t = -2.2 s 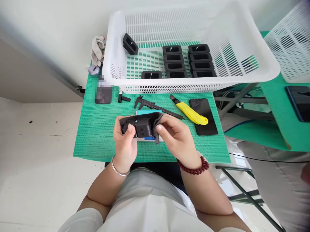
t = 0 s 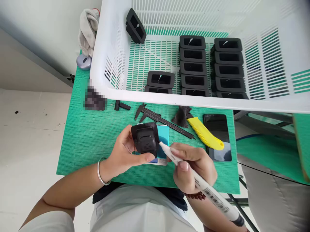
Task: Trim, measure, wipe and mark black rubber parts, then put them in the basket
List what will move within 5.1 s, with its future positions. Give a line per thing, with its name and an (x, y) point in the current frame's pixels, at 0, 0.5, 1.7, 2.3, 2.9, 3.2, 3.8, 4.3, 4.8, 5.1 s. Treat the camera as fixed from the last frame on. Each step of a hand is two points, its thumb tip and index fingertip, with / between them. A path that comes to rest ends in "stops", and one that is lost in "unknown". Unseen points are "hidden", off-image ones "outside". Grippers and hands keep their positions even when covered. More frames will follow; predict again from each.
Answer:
black rubber part: (145, 138) (143, 130) (147, 143) (147, 147) (148, 148) (146, 143) (144, 137) (151, 138) (147, 137) (147, 137)
white marker pen: (201, 183) hidden (212, 172) (201, 169) (201, 167) (216, 171) (212, 170) (197, 156) (212, 173) (204, 175)
left hand: (152, 157)/(143, 137) (144, 141)/(136, 123) (153, 154)/(140, 144) (155, 160)/(145, 146) (154, 160)/(146, 145) (152, 154)/(140, 142) (149, 148)/(134, 140) (148, 149)/(147, 137) (153, 155)/(142, 136) (154, 156)/(143, 136)

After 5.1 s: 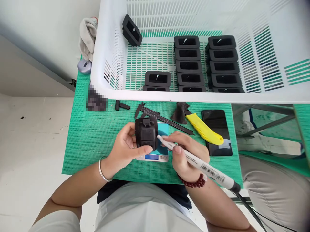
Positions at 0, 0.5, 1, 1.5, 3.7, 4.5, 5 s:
black rubber part: (146, 133) (140, 131) (140, 134) (144, 129) (154, 61) stops
white marker pen: (199, 164) (180, 148) (175, 145) (203, 163) (174, 152) stops
left hand: (153, 150)/(142, 133) (149, 145)/(142, 127) (146, 145)/(147, 132) (141, 135)/(140, 127) unknown
right hand: (171, 144)/(162, 139) (163, 138)/(164, 128) (156, 138)/(162, 136) (183, 148)/(168, 138) (162, 72)/(157, 60) (162, 70)/(153, 57) (160, 69)/(154, 59)

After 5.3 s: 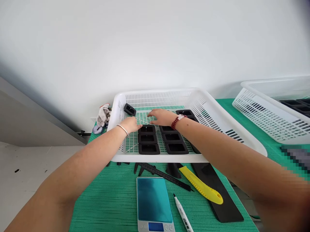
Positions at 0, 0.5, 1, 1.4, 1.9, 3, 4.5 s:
black rubber part: (130, 110) (132, 113) (144, 116) (155, 204) (155, 199) (155, 199) (120, 172)
left hand: (142, 126)/(135, 126) (130, 113)/(130, 113) (139, 125)/(138, 122) (141, 205)/(148, 203) (133, 174)/(132, 177) (137, 181)/(135, 186) (120, 164)/(125, 166)
right hand: (150, 123)/(147, 117) (140, 117)/(133, 113) (151, 127)/(148, 121) (171, 224)/(164, 210) (182, 180)/(177, 182) (174, 183)/(174, 190) (172, 183)/(172, 178)

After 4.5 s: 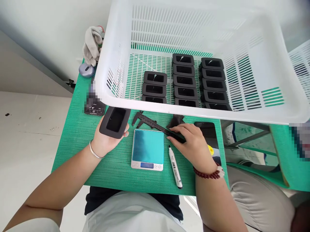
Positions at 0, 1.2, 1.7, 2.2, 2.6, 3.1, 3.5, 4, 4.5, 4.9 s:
black rubber part: (115, 121) (126, 123) (119, 122) (123, 125) (126, 128) (132, 127) (135, 129) (138, 137) (137, 135) (140, 140)
yellow utility knife: (210, 150) (195, 134) (197, 135) (199, 135) (194, 132) (187, 142) (180, 143) (164, 149) (162, 150) (167, 148)
left hand: (114, 113)/(121, 115) (122, 113)/(134, 115) (125, 122)/(110, 100) unknown
right hand: (169, 136)/(170, 132) (193, 133)/(192, 130) (195, 134)/(193, 129) (199, 135)/(196, 130) (197, 135)/(190, 127) (177, 141)/(177, 132) (172, 143)/(171, 139) (159, 149)/(160, 145) (157, 153)/(158, 148) (162, 148)/(164, 144)

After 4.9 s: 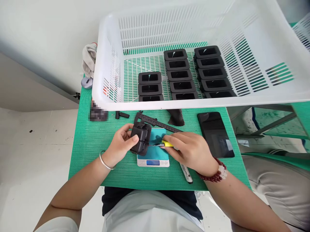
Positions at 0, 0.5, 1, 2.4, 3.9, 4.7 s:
black rubber part: (140, 139) (142, 140) (141, 140) (138, 136) (139, 140) (136, 133)
yellow utility knife: (168, 144) (175, 136) (174, 135) (168, 143) (167, 144) (165, 146)
left hand: (139, 136)/(139, 131) (140, 138)/(140, 133) (140, 135)/(139, 133) (137, 131)/(137, 129) (137, 134)/(139, 131) (136, 129)/(137, 128)
right hand: (164, 144)/(166, 140) (168, 137)/(170, 135) (168, 137)/(170, 134) (162, 146)/(164, 142) stops

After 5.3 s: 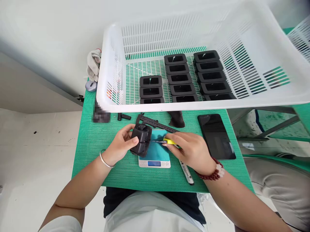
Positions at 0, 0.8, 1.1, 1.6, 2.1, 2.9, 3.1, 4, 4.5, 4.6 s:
black rubber part: (141, 140) (138, 143) (139, 144) (136, 149) (138, 149) (138, 156) (138, 151) (136, 151) stops
yellow utility knife: (170, 142) (174, 138) (175, 141) (174, 145) (174, 149) (176, 141) (173, 152) (172, 149) (176, 148) (172, 152)
left hand: (140, 139)/(141, 132) (139, 140)/(143, 133) (138, 143)/(144, 133) (136, 148)/(142, 140) (136, 146)/(146, 137) (137, 152)/(147, 145) (137, 147)/(146, 141) (135, 147)/(145, 141) (134, 150)/(144, 142) (135, 151)/(145, 144)
right hand: (165, 142)/(165, 140) (167, 139)/(168, 137) (167, 142)/(167, 140) (166, 147)/(166, 147) (168, 149)/(168, 147) (169, 146)/(170, 143) (169, 153)/(169, 148) (166, 150)/(165, 147) (168, 150)/(168, 146) (169, 152)/(168, 148)

